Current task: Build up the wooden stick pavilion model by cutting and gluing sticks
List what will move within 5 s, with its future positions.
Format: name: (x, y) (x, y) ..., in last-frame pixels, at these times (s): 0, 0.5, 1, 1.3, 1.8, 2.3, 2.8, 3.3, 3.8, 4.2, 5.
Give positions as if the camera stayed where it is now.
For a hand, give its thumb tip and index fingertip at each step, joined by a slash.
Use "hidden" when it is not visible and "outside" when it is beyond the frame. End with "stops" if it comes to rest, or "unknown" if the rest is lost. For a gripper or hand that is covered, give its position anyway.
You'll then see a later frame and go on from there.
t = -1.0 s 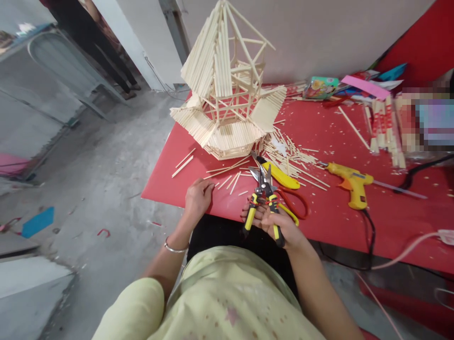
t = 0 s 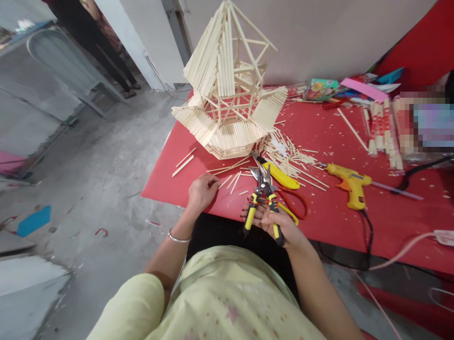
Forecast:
yellow and black metal snips: (263, 198) (264, 198) (264, 198) (264, 198) (264, 198) (265, 198) (265, 198) (264, 198) (262, 198) (246, 217) (242, 219)
short wooden stick: (225, 181) (225, 181) (225, 181) (225, 181) (225, 181) (225, 181) (225, 181) (226, 182) (226, 182) (222, 182) (210, 206)
left hand: (218, 183)/(219, 185) (217, 182)/(221, 182) (217, 185)/(221, 183) (216, 185)/(221, 184) (215, 188)/(217, 189) (215, 187)/(221, 184) (216, 187)/(221, 185) (222, 189)/(218, 188) (218, 186)/(218, 189) (218, 185)/(218, 188) (221, 204)/(223, 205)
right hand: (264, 221)/(251, 200) (264, 221)/(252, 201) (264, 221)/(252, 200) (264, 221)/(252, 200) (264, 222)/(253, 201) (264, 222)/(255, 203) (264, 222)/(254, 202) (265, 222)/(254, 202) (262, 223)/(252, 203) (251, 244)/(239, 231) (247, 243)/(239, 234)

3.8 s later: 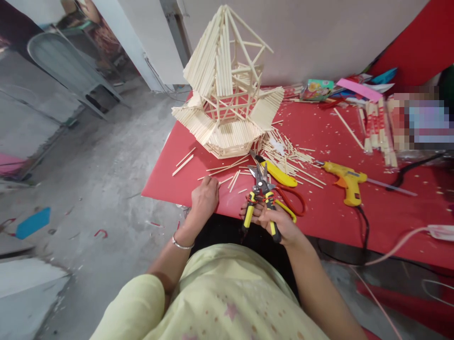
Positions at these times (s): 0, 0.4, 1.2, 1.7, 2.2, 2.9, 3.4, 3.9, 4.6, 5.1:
yellow and black metal snips: (260, 195) (245, 213) (243, 215) (243, 209) (249, 205) (248, 207) (254, 209) (254, 209) (250, 216) (248, 205)
short wooden stick: (225, 180) (222, 179) (220, 195) (220, 191) (225, 181) (223, 190) (235, 196) (233, 192) (227, 194) (229, 190)
left hand: (218, 184)/(218, 187) (218, 183)/(217, 187) (220, 201)/(222, 202) (220, 197)/(220, 201) (225, 177)/(226, 184) (230, 196)/(223, 205) (224, 205)/(225, 209) (224, 200)/(226, 204) (222, 200)/(227, 203) (227, 196)/(226, 203)
right hand: (261, 219)/(251, 200) (250, 240)/(238, 228) (246, 239)/(238, 231) (245, 227)/(238, 208) (245, 227)/(239, 215) (248, 232)/(241, 203) (256, 232)/(246, 200) (257, 237)/(247, 199) (253, 254)/(245, 235) (251, 230)/(251, 198)

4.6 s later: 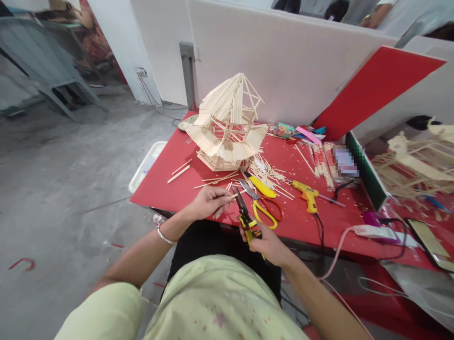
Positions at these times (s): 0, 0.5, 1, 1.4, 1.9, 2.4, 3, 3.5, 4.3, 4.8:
yellow and black metal snips: (246, 218) (243, 211) (242, 210) (243, 212) (245, 213) (249, 212) (243, 210) (279, 211) (293, 213) (293, 213)
yellow hot glue gun: (307, 193) (307, 193) (307, 193) (307, 193) (307, 193) (307, 193) (307, 193) (307, 193) (315, 191) (345, 183)
short wooden stick: (233, 196) (233, 194) (232, 194) (232, 196) (230, 200) (233, 196) (223, 189) (222, 188) (264, 192) (230, 137)
left hand: (232, 199)/(232, 205) (234, 198)/(231, 205) (233, 198)/(231, 204) (231, 200)/(229, 208) (231, 204)/(230, 207) (233, 197)/(232, 203) (227, 189)/(225, 190) (224, 185)/(226, 185) (268, 190)/(262, 192) (236, 135)/(231, 143)
right hand: (252, 248)/(244, 233) (247, 231)/(247, 203) (246, 226)/(248, 200) (247, 227)/(248, 200) (250, 228)/(247, 201) (254, 231)/(250, 202) (247, 223)/(232, 214) (274, 224)/(275, 209) (317, 206)/(324, 203) (335, 193)/(338, 193)

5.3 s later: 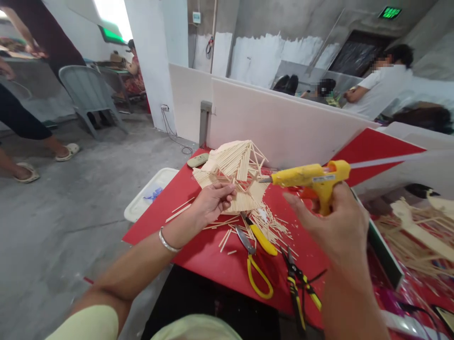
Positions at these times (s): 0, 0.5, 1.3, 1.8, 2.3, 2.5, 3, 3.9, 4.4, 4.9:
yellow hot glue gun: (316, 179) (269, 156) (260, 155) stops
short wooden stick: (235, 186) (235, 181) (233, 178) stops
right hand: (293, 198)/(313, 197) (275, 170)/(285, 162) (272, 167)/(277, 162) (274, 169)/(279, 163) (276, 169)/(279, 164) (276, 168)/(279, 164) (274, 165)/(275, 158) stops

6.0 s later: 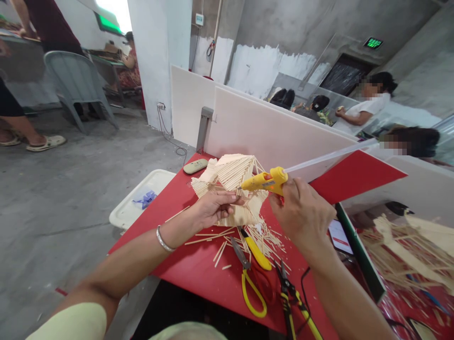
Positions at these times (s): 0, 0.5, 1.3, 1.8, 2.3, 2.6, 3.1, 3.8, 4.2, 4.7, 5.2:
yellow hot glue gun: (269, 181) (269, 182) (271, 183) (270, 183) (270, 183) (270, 183) (270, 183) (270, 183) (274, 186) (285, 203) (291, 203)
right hand: (281, 192)/(283, 183) (281, 190)/(285, 182) (281, 191)/(286, 185) (282, 192)/(286, 185) (282, 192)/(286, 187) (282, 193)/(285, 190) (281, 192)/(285, 192) (282, 193)/(284, 190) (286, 196)/(289, 186) (292, 214)/(302, 207) (297, 216)/(307, 206)

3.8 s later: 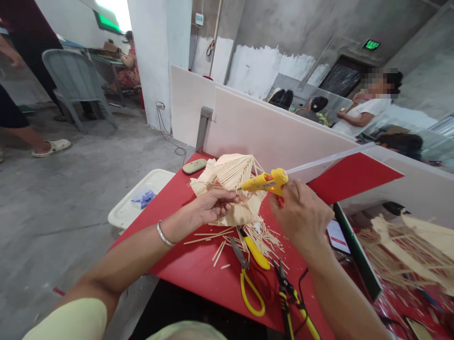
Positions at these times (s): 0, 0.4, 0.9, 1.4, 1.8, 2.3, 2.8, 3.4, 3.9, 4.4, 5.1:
yellow hot glue gun: (269, 182) (273, 186) (283, 203) (289, 202) (289, 199) (293, 232) (296, 262) (307, 269) (302, 267) (301, 267) (311, 264)
short wooden stick: (237, 192) (239, 195) (240, 198) (241, 199) (243, 198) (242, 201) (242, 202) (247, 201) (243, 199) stops
left hand: (236, 195)/(236, 196) (235, 196)/(236, 197) (235, 197)/(235, 197) (235, 199)/(235, 197) (236, 199)/(235, 197) (238, 200)/(236, 196) (237, 199)/(236, 198) (236, 199)/(235, 197) (235, 199)/(236, 196) (236, 201)/(236, 197) (233, 205)/(235, 196)
right hand: (281, 192)/(283, 189) (284, 196)/(288, 186) (290, 213)/(300, 206) (295, 215)/(306, 205) (289, 211)/(303, 202) (289, 249)/(295, 248) (297, 274)/(296, 271) (302, 269)/(306, 274) (303, 275)/(310, 278) (302, 279)/(309, 280) (311, 276)/(315, 280)

